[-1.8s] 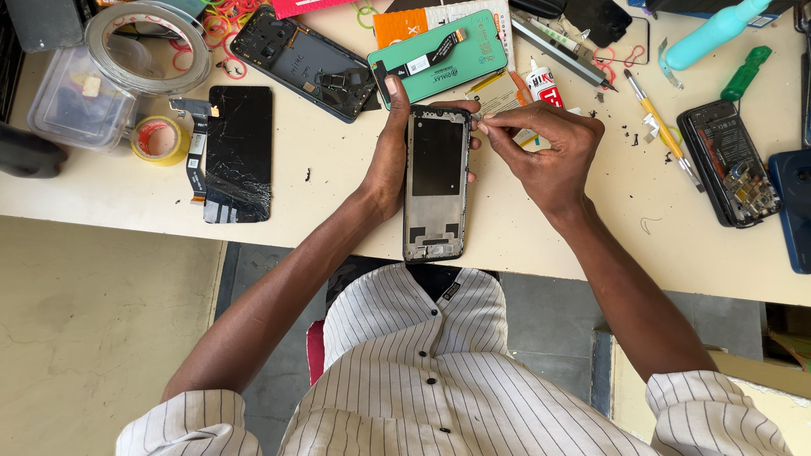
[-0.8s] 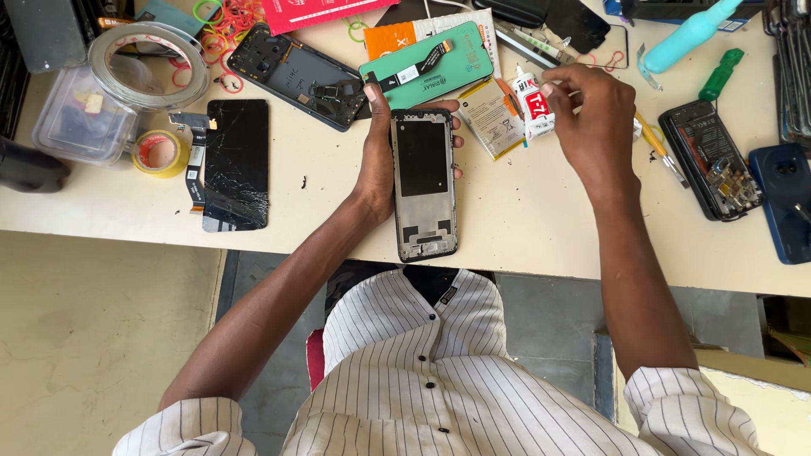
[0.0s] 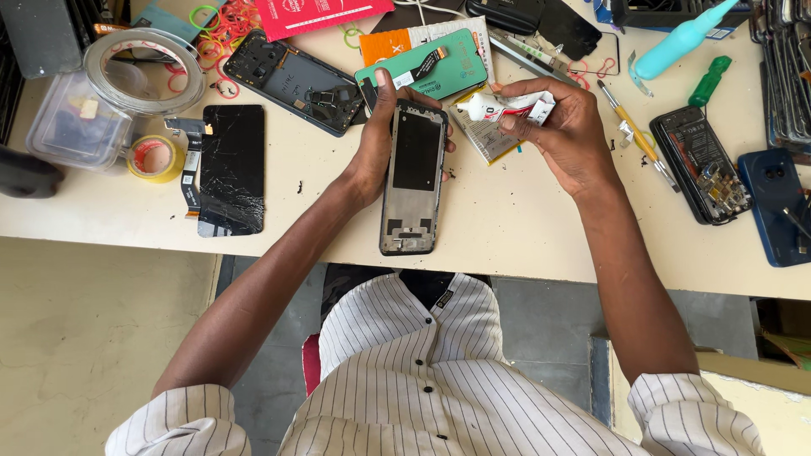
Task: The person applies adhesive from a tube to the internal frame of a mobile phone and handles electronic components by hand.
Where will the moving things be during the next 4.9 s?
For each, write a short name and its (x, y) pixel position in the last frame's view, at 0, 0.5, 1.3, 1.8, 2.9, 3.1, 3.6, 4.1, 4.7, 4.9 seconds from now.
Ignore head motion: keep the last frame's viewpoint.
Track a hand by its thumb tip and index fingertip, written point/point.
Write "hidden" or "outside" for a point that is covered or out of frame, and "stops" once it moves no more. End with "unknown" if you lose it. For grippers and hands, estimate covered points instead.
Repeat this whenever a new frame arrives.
left hand: (376, 72)/(436, 115) (371, 76)/(431, 112) (374, 87)/(433, 111) stops

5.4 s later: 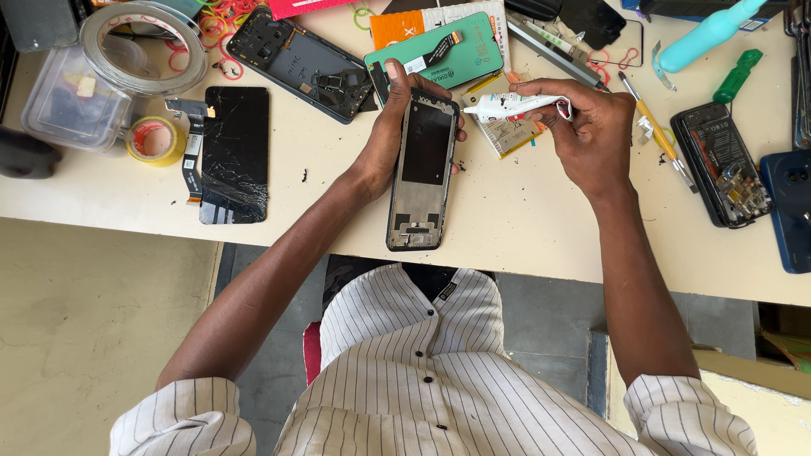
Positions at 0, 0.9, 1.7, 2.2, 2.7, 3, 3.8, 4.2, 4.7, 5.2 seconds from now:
phone mid-frame, black and silver: (423, 171) (419, 162) (424, 157) (432, 154) (442, 141) (440, 146) (426, 124) (416, 113) stops
white and red adhesive tube: (521, 108) (532, 96) (539, 129) stops
left hand: (390, 76)/(447, 103) (365, 60)/(441, 89) (366, 53)/(469, 80) (379, 53)/(473, 70) (378, 19)/(492, 43) (378, 29)/(485, 52) (350, 22)/(454, 20) (334, 23)/(434, 10) stops
right hand: (533, 103)/(524, 85) (512, 108)/(529, 86) (532, 79)/(550, 69) (546, 64)/(543, 62) (554, 57)/(552, 52) (555, 52)/(553, 49) (515, 114)/(510, 98) (481, 217)/(443, 184) (479, 213)/(445, 182) (472, 212)/(442, 185)

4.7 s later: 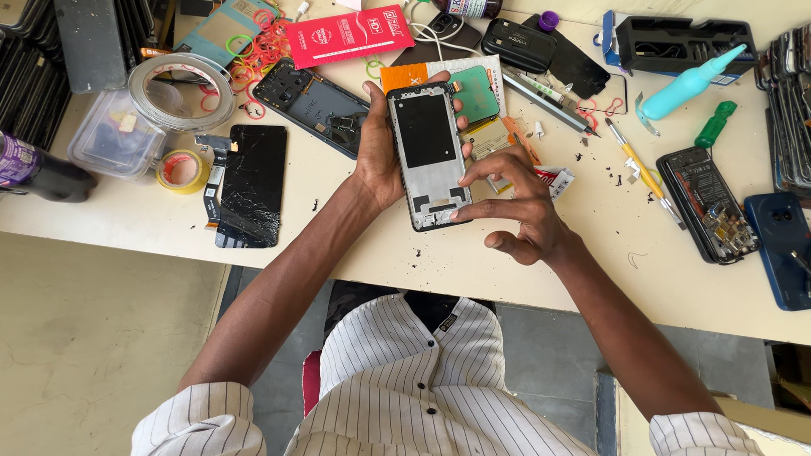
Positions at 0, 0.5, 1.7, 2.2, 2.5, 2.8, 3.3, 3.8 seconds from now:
phone mid-frame, black and silver: (430, 156) (428, 157) (433, 159) (424, 171) (411, 162) (377, 154) (379, 154) (396, 171)
green-backed replacement display: (469, 95) (469, 95) (469, 95) (469, 95) (469, 95) (469, 95) (458, 132) (510, 110)
left hand: (361, 83)/(447, 73) (363, 84)/(446, 73) (366, 83)/(451, 76) (364, 90)/(444, 94) (347, 84)/(432, 99) (302, 78)/(388, 90) (308, 82)/(392, 91) (329, 92)/(421, 108)
right hand: (490, 244)/(458, 217) (483, 244)/(455, 220) (488, 170)/(486, 166) (507, 143)/(503, 129) (508, 120)/(509, 83) (493, 109)/(508, 73) (483, 104)/(507, 54) (543, 74)/(547, 52)

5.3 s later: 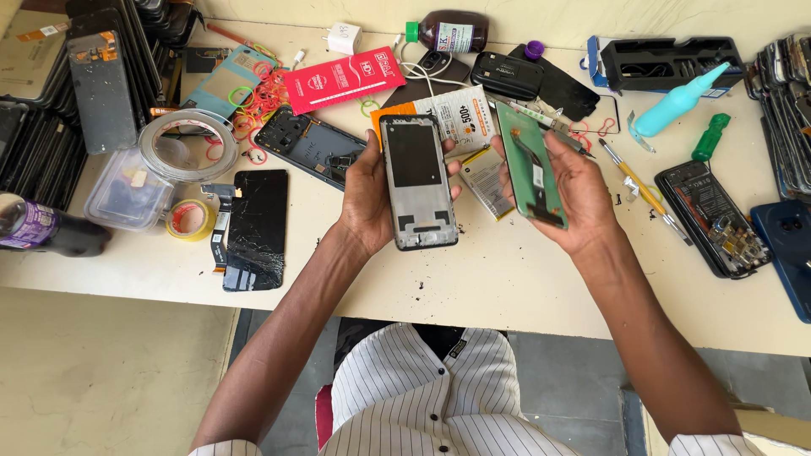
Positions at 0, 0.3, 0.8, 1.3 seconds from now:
green-backed replacement display: (531, 165) (516, 170) (514, 158) (514, 152)
left hand: (366, 130)/(434, 128) (369, 124)/(436, 114) (358, 133)/(426, 119) (374, 139)/(399, 109)

